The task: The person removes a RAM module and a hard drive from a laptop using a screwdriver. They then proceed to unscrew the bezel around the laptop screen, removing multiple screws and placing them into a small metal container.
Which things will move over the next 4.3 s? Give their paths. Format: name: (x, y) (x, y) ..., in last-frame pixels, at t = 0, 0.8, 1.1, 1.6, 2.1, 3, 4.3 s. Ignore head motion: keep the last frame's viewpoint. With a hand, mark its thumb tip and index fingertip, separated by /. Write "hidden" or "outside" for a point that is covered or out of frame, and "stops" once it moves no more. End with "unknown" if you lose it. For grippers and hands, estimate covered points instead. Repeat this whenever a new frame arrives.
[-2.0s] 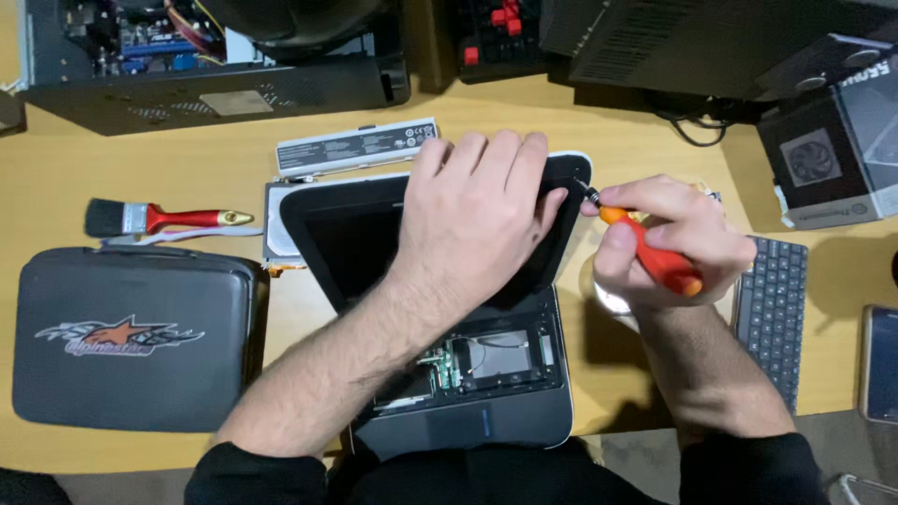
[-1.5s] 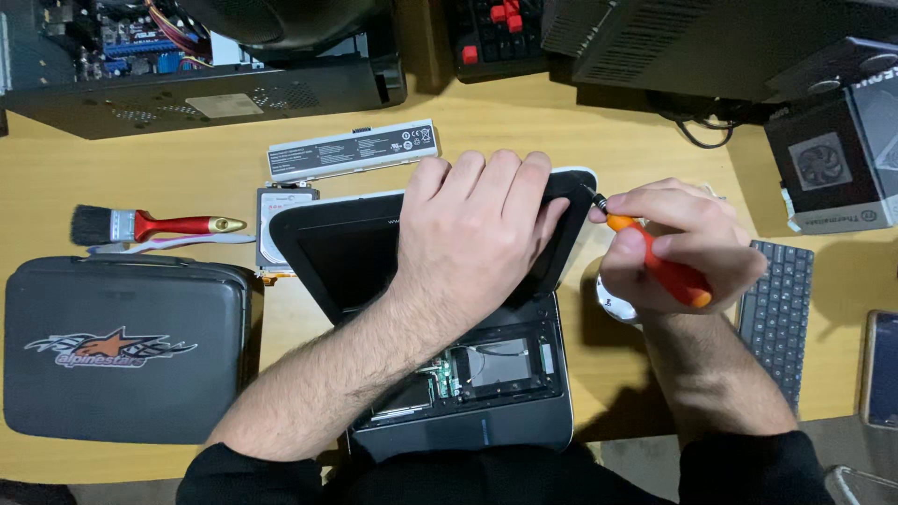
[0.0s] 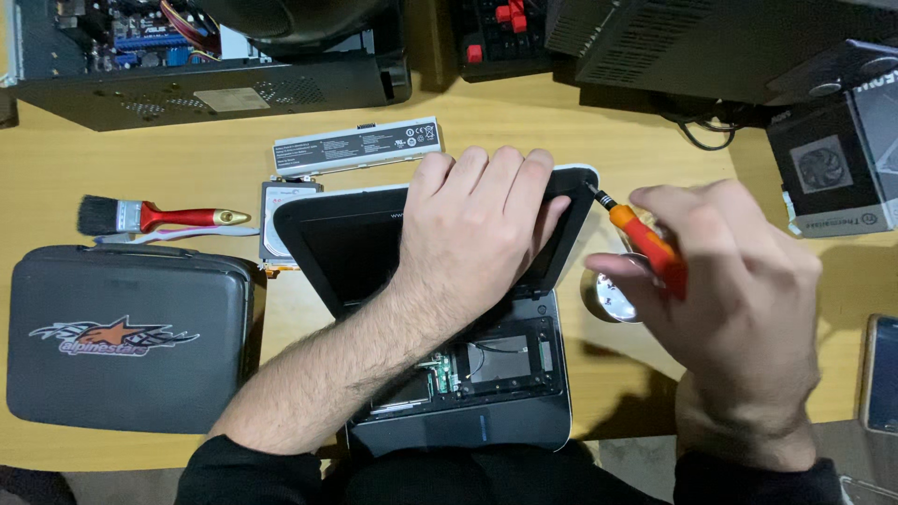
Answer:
red and orange screwdriver: (644, 243) (647, 246) (642, 250) (641, 260) (636, 268) (653, 247) (642, 262)
right hand: (587, 249)/(645, 205) (603, 244)/(633, 208) (585, 253)/(630, 213) (604, 233)/(615, 221) (624, 253)/(615, 275) (600, 227)/(634, 208) (601, 228)/(613, 233)

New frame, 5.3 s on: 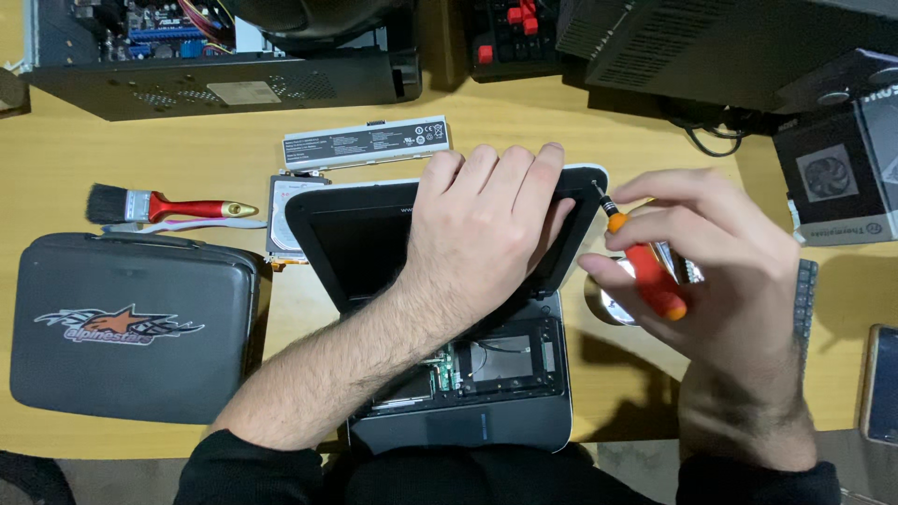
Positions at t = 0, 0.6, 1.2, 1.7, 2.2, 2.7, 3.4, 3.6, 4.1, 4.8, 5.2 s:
red and orange screwdriver: (644, 262) (662, 249) (655, 257) (664, 283) (710, 357) (688, 426) (544, 373) (523, 333) (627, 322) (641, 300) (703, 261)
left hand: (569, 188)/(552, 149) (567, 188)/(551, 148) (569, 187)/(553, 149) (581, 205)/(570, 153) (604, 244)/(596, 252) (620, 302)/(667, 280) (324, 251)/(277, 205) (314, 255)/(332, 220) (322, 289)/(337, 262) (430, 211)/(401, 159) (584, 184)/(574, 159)
right hand: (591, 242)/(612, 247) (622, 221)/(647, 213) (621, 225)/(635, 231) (622, 246)/(639, 256) (673, 359)/(661, 318) (655, 431)/(642, 400) (532, 388)/(513, 372) (512, 365)/(485, 325) (609, 323)/(624, 304) (603, 295)/(639, 292) (635, 230)/(686, 231)

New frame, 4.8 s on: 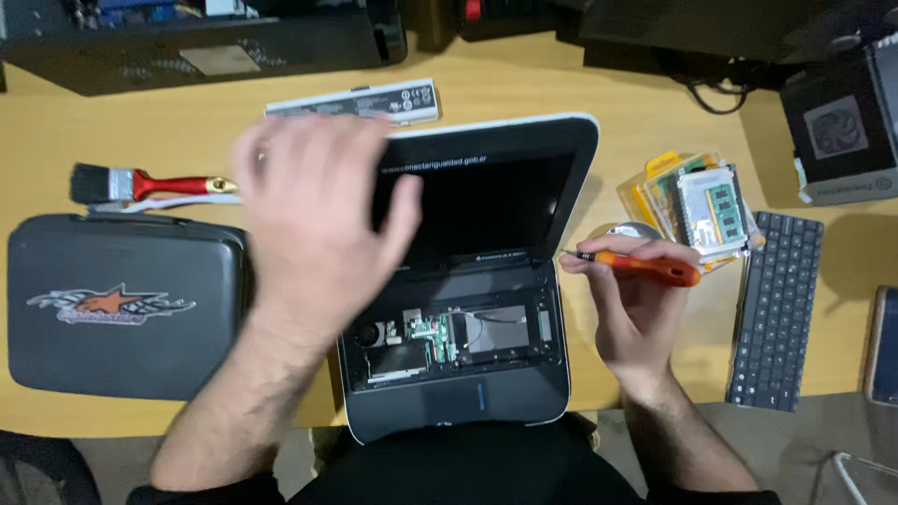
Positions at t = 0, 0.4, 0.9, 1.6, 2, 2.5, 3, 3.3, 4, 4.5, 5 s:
red and orange screwdriver: (636, 265) (697, 218) (693, 188) (641, 195) (626, 196) (619, 202) (603, 214) (623, 201) (613, 209) (643, 163) (662, 118)
small black and white laptop: (449, 281) (448, 277) (447, 270) (413, 269) stops
left hand: (413, 178)/(380, 122) (573, 143)/(562, 116) (578, 134)/(532, 141) (543, 133)/(504, 127) (539, 135)/(499, 134) (536, 132)/(495, 137) (534, 125)/(502, 131) (539, 130)/(501, 131) (530, 138)/(498, 126) (531, 140)/(501, 131) (539, 140)/(501, 137)
right hand: (597, 261)/(634, 256) (627, 189)/(679, 186) (628, 148)/(684, 155) (575, 156)/(632, 162) (562, 174)/(606, 150) (550, 176)/(584, 145) (538, 169)/(595, 181) (540, 158)/(573, 146) (536, 171)/(571, 145) (547, 156)/(612, 131) (558, 128)/(631, 112)

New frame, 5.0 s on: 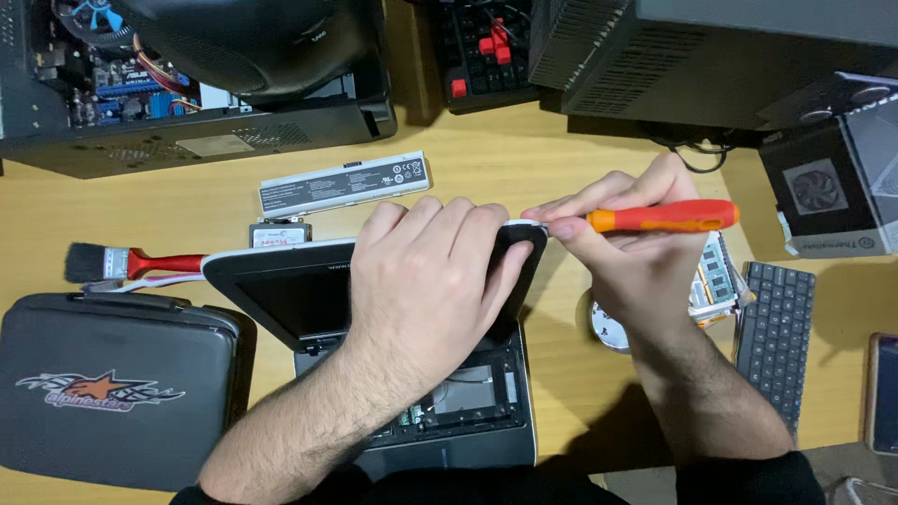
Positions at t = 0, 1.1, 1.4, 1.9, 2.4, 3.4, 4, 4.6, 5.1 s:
red and orange screwdriver: (645, 217) (647, 202) (649, 208) (653, 214) (643, 262) (625, 302) (606, 320) (626, 247) (627, 315)
small black and white laptop: (404, 346) (410, 349) (419, 349) (427, 347) (427, 345) (440, 348) (463, 349) stops
left hand: (527, 235)/(490, 233) (519, 255)/(517, 225) (527, 243)/(532, 222) (523, 235)/(536, 226) (525, 237)/(537, 226) (526, 238)/(539, 234) (529, 243)/(542, 238) stops
right hand: (545, 221)/(615, 211) (558, 220)/(616, 203) (554, 220)/(618, 202) (556, 225)/(625, 208) (562, 237)/(627, 239) (558, 248)/(562, 252) (540, 267)/(575, 297) (553, 243)/(601, 245) (554, 269)/(622, 287)

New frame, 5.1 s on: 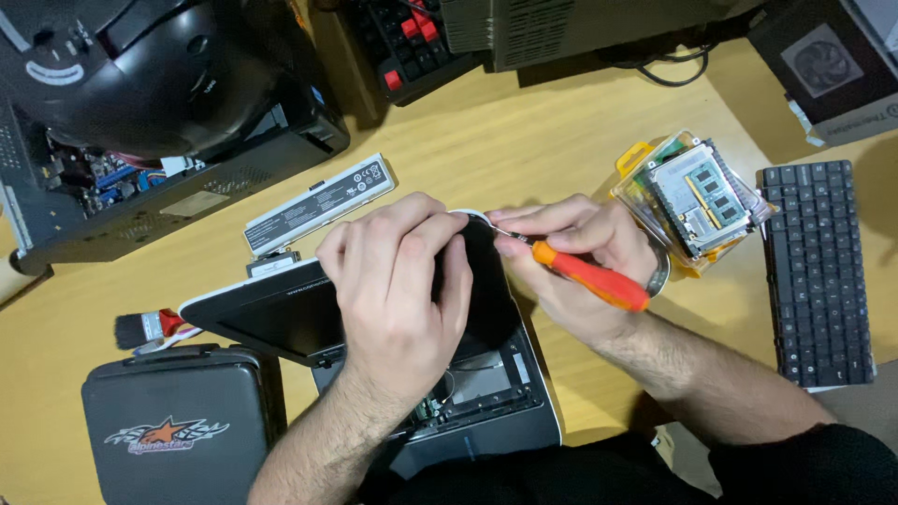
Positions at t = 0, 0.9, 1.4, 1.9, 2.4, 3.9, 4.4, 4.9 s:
red and orange screwdriver: (578, 271) (554, 302) (568, 296) (582, 286) (581, 277) (577, 320) (567, 326) (561, 326)
small black and white laptop: (407, 345) (402, 338) (397, 340) (417, 337) (431, 329) (435, 326) (428, 330) (428, 324)
left hand: (450, 221)/(459, 218) (451, 224)/(459, 215) (443, 227)/(457, 216) (454, 254)/(462, 220) (463, 256)/(462, 225) stops
right hand: (498, 241)/(563, 244) (487, 242)/(525, 259) (496, 244)/(509, 250) (508, 269)/(562, 265) (506, 271)/(556, 265) (511, 282)/(560, 295) (511, 292)/(555, 305) (506, 289)/(551, 305)

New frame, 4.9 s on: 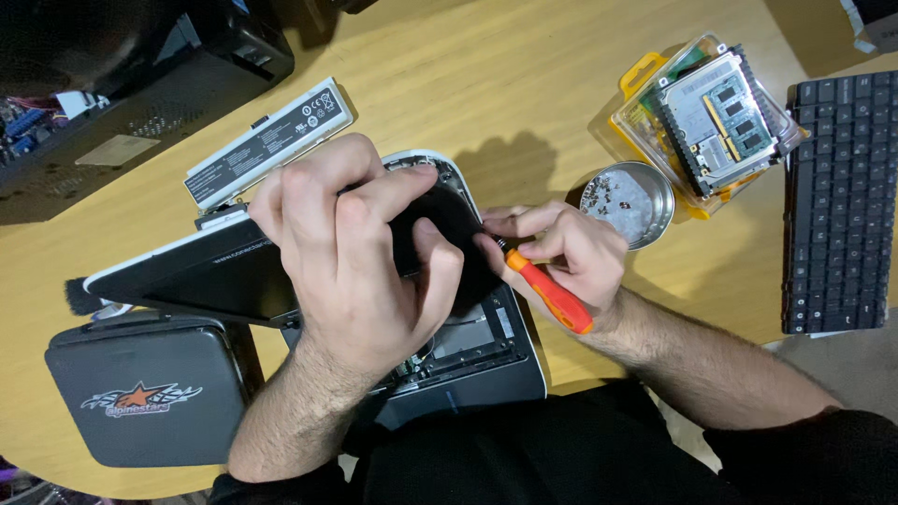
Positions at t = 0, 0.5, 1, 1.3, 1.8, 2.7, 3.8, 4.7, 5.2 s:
red and orange screwdriver: (542, 285) (609, 261) (563, 178) (418, 175) (406, 189) (382, 249) (354, 239) (224, 279) (247, 281)
small black and white laptop: (373, 299) (336, 319) (324, 326) (335, 312) (324, 320) (347, 309) (352, 307) (309, 324) (302, 326)
left hand: (416, 216)/(416, 173) (442, 206)/(422, 162) (456, 234)/(418, 160) (473, 244)/(464, 187) (470, 258)/(468, 187) (495, 269)/(512, 213) (506, 278)/(521, 211) (439, 275)/(417, 197) (441, 275)/(409, 205)
right hand: (480, 244)/(531, 261) (534, 210)/(589, 211) (468, 172)/(531, 128) (352, 211)/(366, 160) (354, 206)/(372, 166) (348, 252)/(342, 243) (322, 249)/(311, 208) (209, 284)/(192, 273) (229, 279)/(211, 272)

